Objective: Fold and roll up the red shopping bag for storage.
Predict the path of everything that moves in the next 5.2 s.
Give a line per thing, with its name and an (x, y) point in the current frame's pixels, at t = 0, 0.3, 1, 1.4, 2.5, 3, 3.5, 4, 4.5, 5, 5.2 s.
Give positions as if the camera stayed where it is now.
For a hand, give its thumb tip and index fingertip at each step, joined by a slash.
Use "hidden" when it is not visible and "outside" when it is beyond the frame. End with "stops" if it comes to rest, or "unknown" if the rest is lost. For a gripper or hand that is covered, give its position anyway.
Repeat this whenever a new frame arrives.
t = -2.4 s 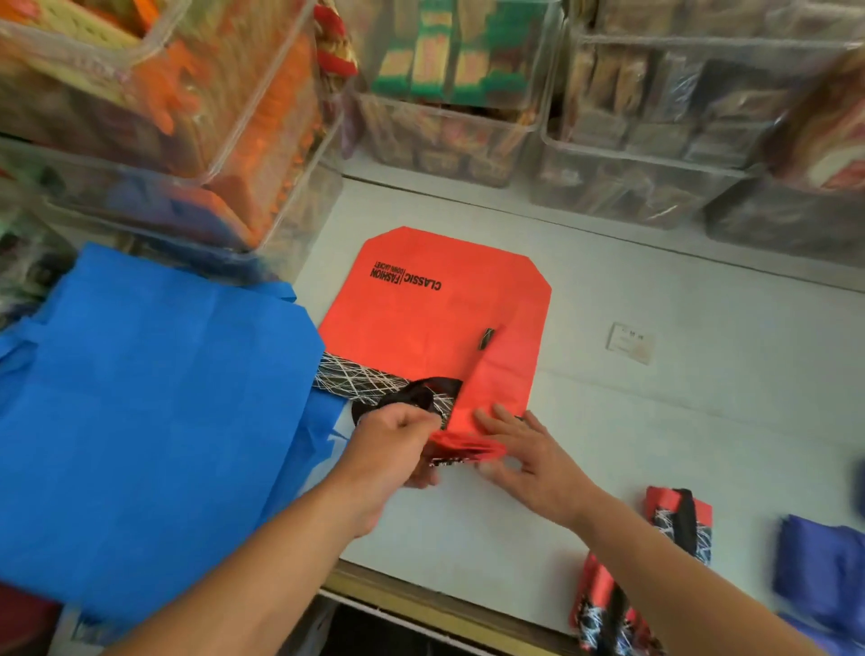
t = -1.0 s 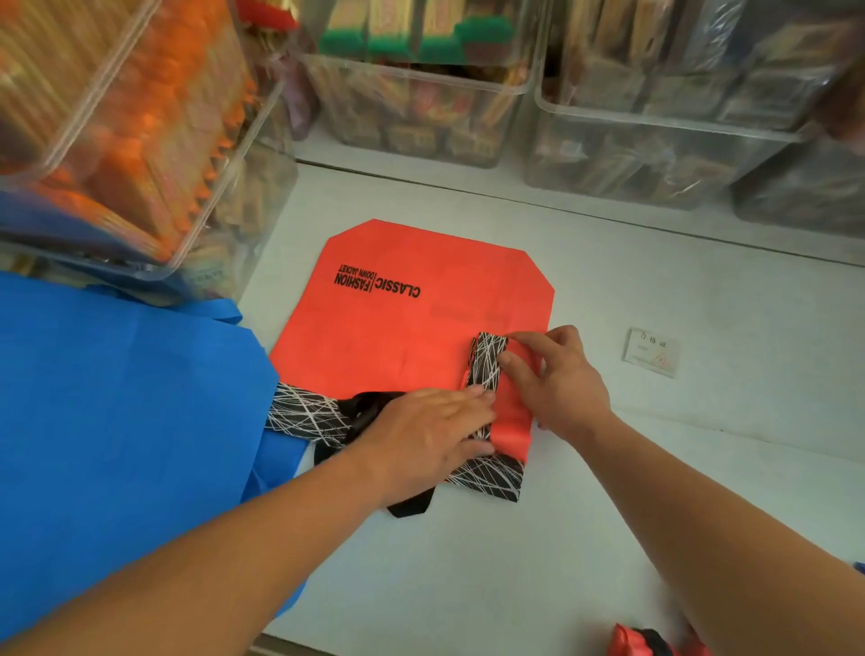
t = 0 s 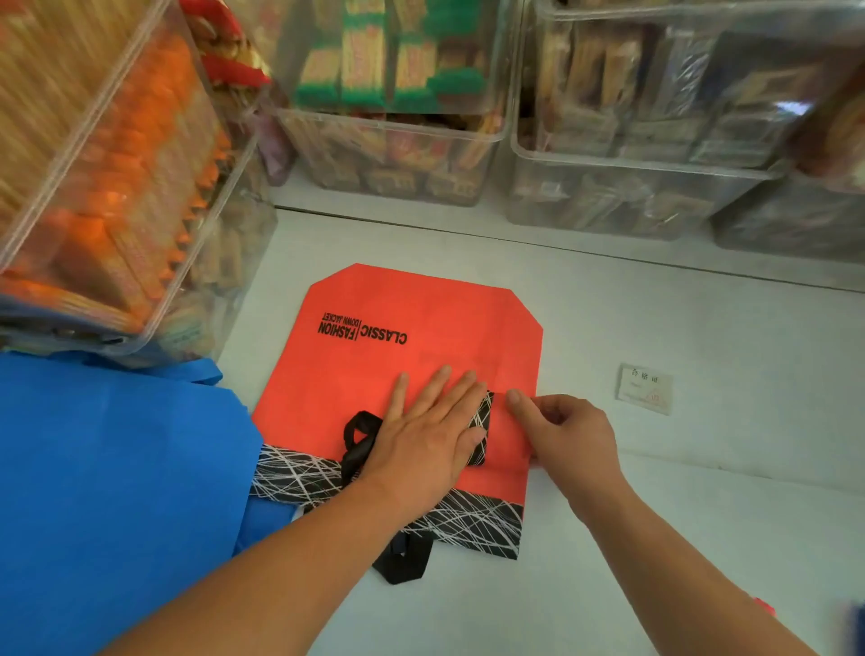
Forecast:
red shopping bag with black handles: (497, 430) (499, 439) (561, 536) outside outside outside outside outside outside outside outside
left hand: (480, 423)/(481, 380) (487, 441)/(485, 380) (551, 542)/(543, 437) outside unknown
right hand: (510, 390)/(517, 419) (513, 400)/(520, 397) (585, 458)/(562, 496) outside outside (666, 648)/outside (701, 624)/(687, 633) outside outside outside (573, 630)/(582, 654)

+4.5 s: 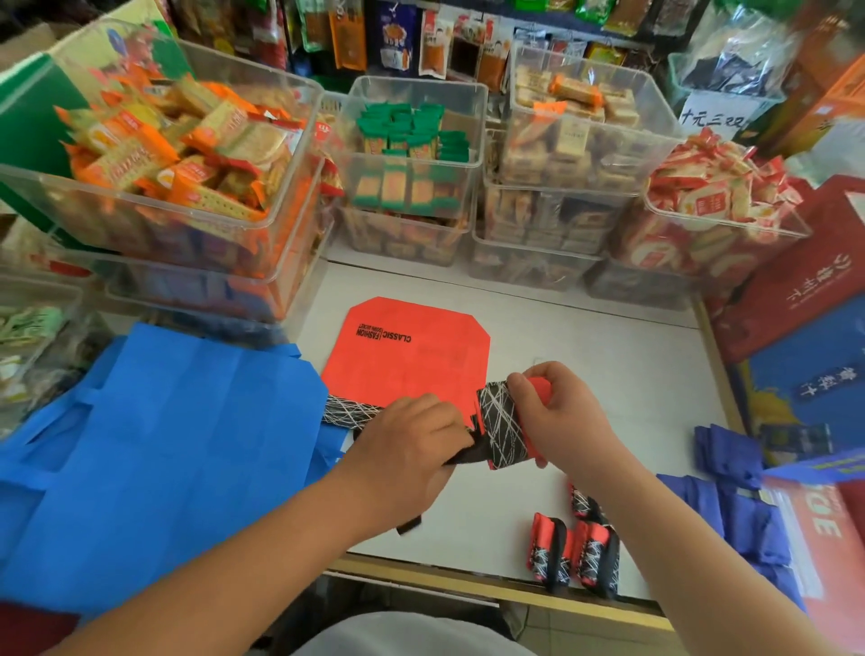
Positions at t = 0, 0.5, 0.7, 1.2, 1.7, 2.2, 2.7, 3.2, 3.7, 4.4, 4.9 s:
red shopping bag with black handles: (511, 422) (518, 435) (488, 450) (464, 496) (455, 518) (446, 506) (447, 506) (452, 492) stops
left hand: (446, 453)/(455, 449) (428, 444)/(426, 449) (387, 405)/(386, 429) (395, 464)/(396, 487) (388, 469)/(391, 488) (382, 486)/(376, 490) (364, 531)/(364, 521) (421, 508)/(411, 507) (404, 469)/(399, 485) (379, 497)/(380, 495) (422, 455)/(408, 462)
right hand: (514, 372)/(522, 386) (526, 394)/(530, 414) (497, 418)/(502, 434) (469, 471)/(480, 481) (471, 520)/(458, 488) (419, 503)/(447, 465) (418, 505)/(446, 466) (431, 495)/(453, 452) (427, 490)/(447, 455) (434, 486)/(447, 452) (435, 482)/(445, 452)

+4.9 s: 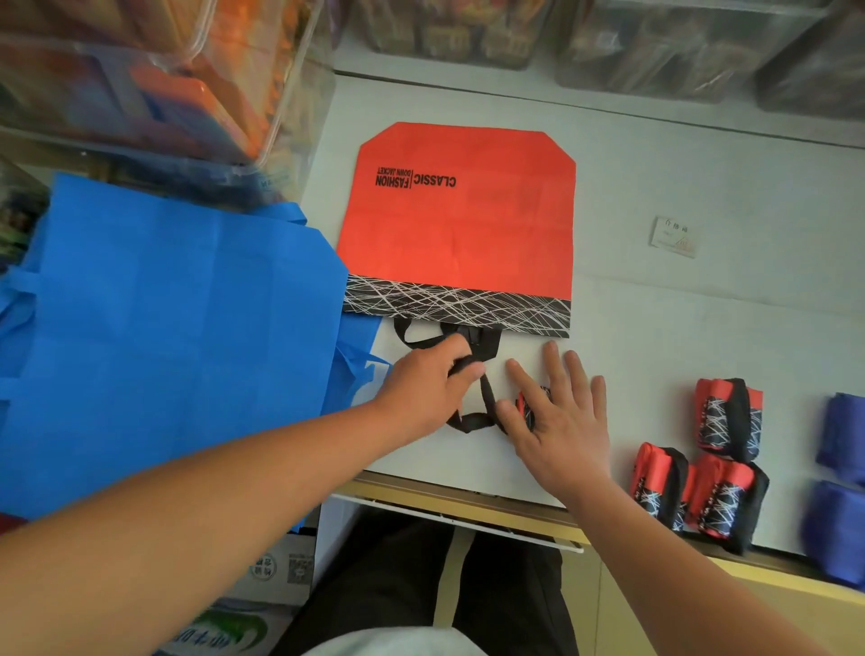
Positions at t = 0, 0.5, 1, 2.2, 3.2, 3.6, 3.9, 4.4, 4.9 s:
red shopping bag with black handles: (527, 408) (528, 410) (542, 415) (554, 400) (685, 400) (781, 423) (787, 428) (824, 408) (782, 413)
left hand: (484, 365)/(464, 373) (465, 390)/(456, 411) (489, 371)/(479, 386) (570, 344)/(557, 379) (656, 377)/(638, 384) (759, 374)/(782, 334) (776, 386)/(747, 331) (830, 421)/(808, 375) (814, 417)/(760, 390)
right hand: (502, 400)/(515, 357) (503, 405)/(512, 363) (528, 407)/(528, 372) (540, 412)/(540, 384) (648, 403)/(677, 382) (757, 406)/(760, 394) (822, 397)/(793, 386) outside/(826, 366) (844, 364)/(783, 371)

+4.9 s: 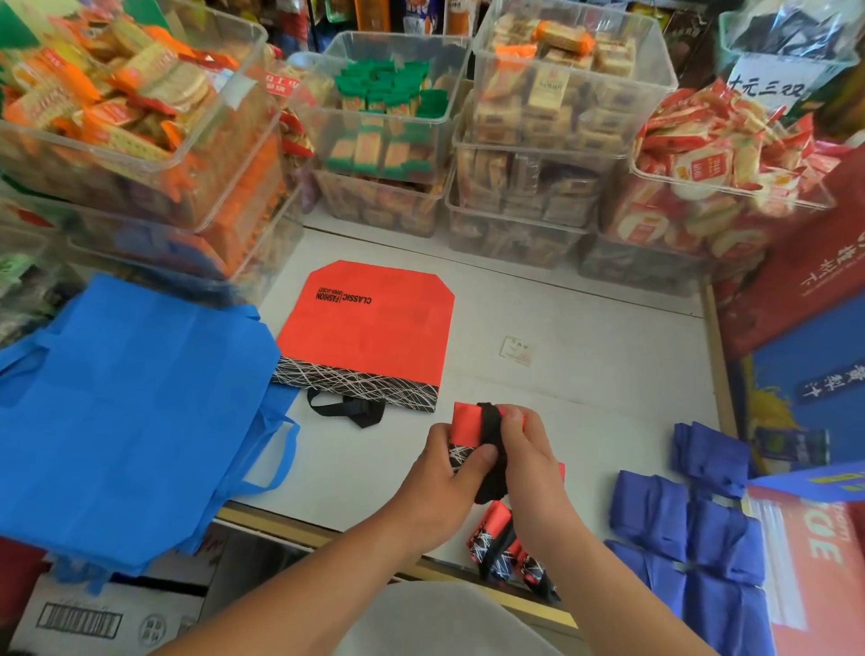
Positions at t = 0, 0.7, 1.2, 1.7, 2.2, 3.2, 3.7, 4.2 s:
red shopping bag with black handles: (484, 444) (517, 458) (492, 462) stops
red shopping bag with black handles: (368, 334) (368, 334) (368, 334) (368, 334) (367, 329) (390, 328) (381, 380) (383, 377)
left hand: (486, 441)/(475, 430) (507, 448)/(499, 433) (494, 451)/(482, 446) (461, 453)/(447, 451) (329, 375)/(322, 364) (361, 378)/(350, 382) (357, 401)/(358, 399) (308, 463)/(339, 418)
right hand: (506, 414)/(485, 419) (535, 445)/(532, 443) (531, 518)/(553, 478) (522, 470)/(529, 452) (391, 388)/(403, 369) (411, 348)/(450, 338) (450, 370)/(451, 318) (362, 430)/(382, 406)

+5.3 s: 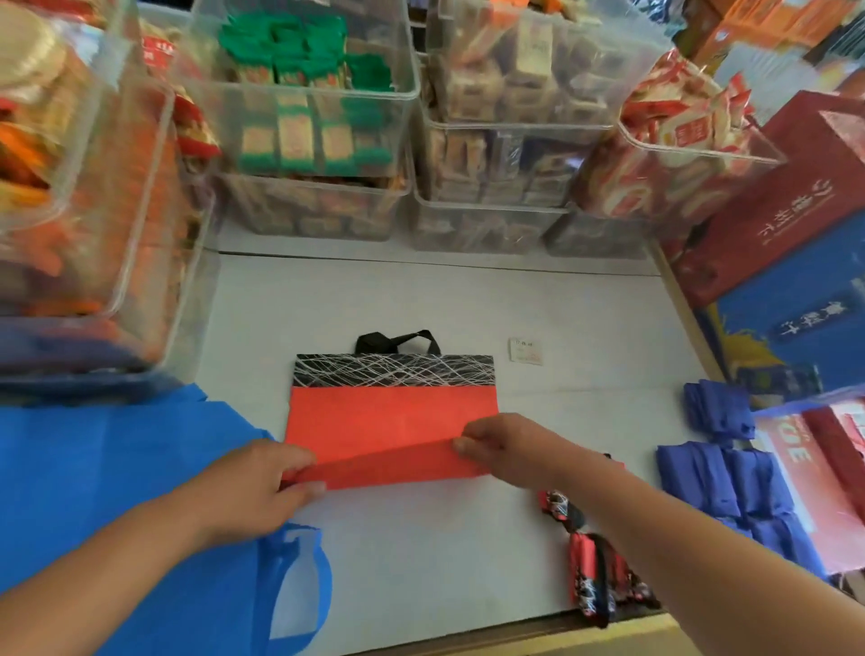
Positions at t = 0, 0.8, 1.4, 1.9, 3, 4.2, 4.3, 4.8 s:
red shopping bag with black handles: (393, 419) (390, 425) (383, 413) (386, 411) (450, 413) (441, 406) (440, 408) (444, 391)
left hand: (339, 488)/(304, 487) (350, 479)/(347, 414) (328, 429)/(317, 441) (323, 417)/(312, 398) (448, 440)/(437, 433) (437, 460)/(434, 430) (434, 474)/(435, 436) (434, 392)/(427, 388)
right hand: (455, 444)/(486, 458) (441, 410)/(439, 375) (434, 448)/(433, 432) (435, 379)/(447, 375) (451, 441)/(432, 433) (441, 369)/(447, 371) (440, 367)/(448, 370) (444, 367)/(445, 377)

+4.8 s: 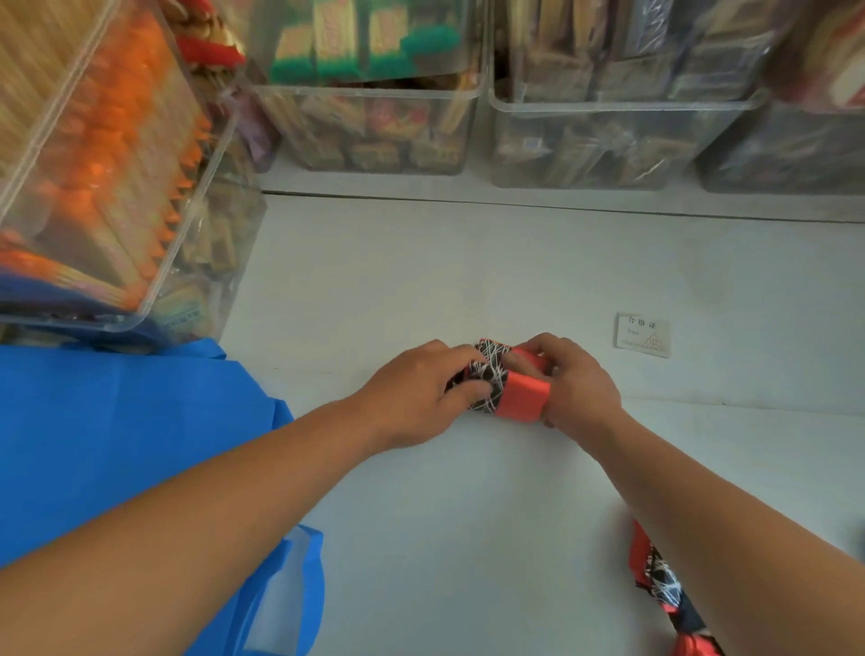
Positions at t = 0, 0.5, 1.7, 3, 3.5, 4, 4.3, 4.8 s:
red shopping bag with black handles: (506, 381) (502, 380) (785, 629) outside (470, 609) (450, 587) (449, 578) (455, 570)
left hand: (487, 382)/(481, 375) (505, 386)/(490, 324) outside (459, 458)/(435, 489) (361, 538)/(362, 566) (338, 531)/(342, 544) (340, 561)/(349, 533) (313, 596)/(311, 630)
right hand: (511, 347)/(514, 360) (514, 349)/(518, 353) (750, 459)/(695, 456) (731, 596)/(707, 569) (485, 573)/(498, 550) (453, 592)/(470, 546) (403, 566)/(450, 510) (425, 579)/(436, 502)

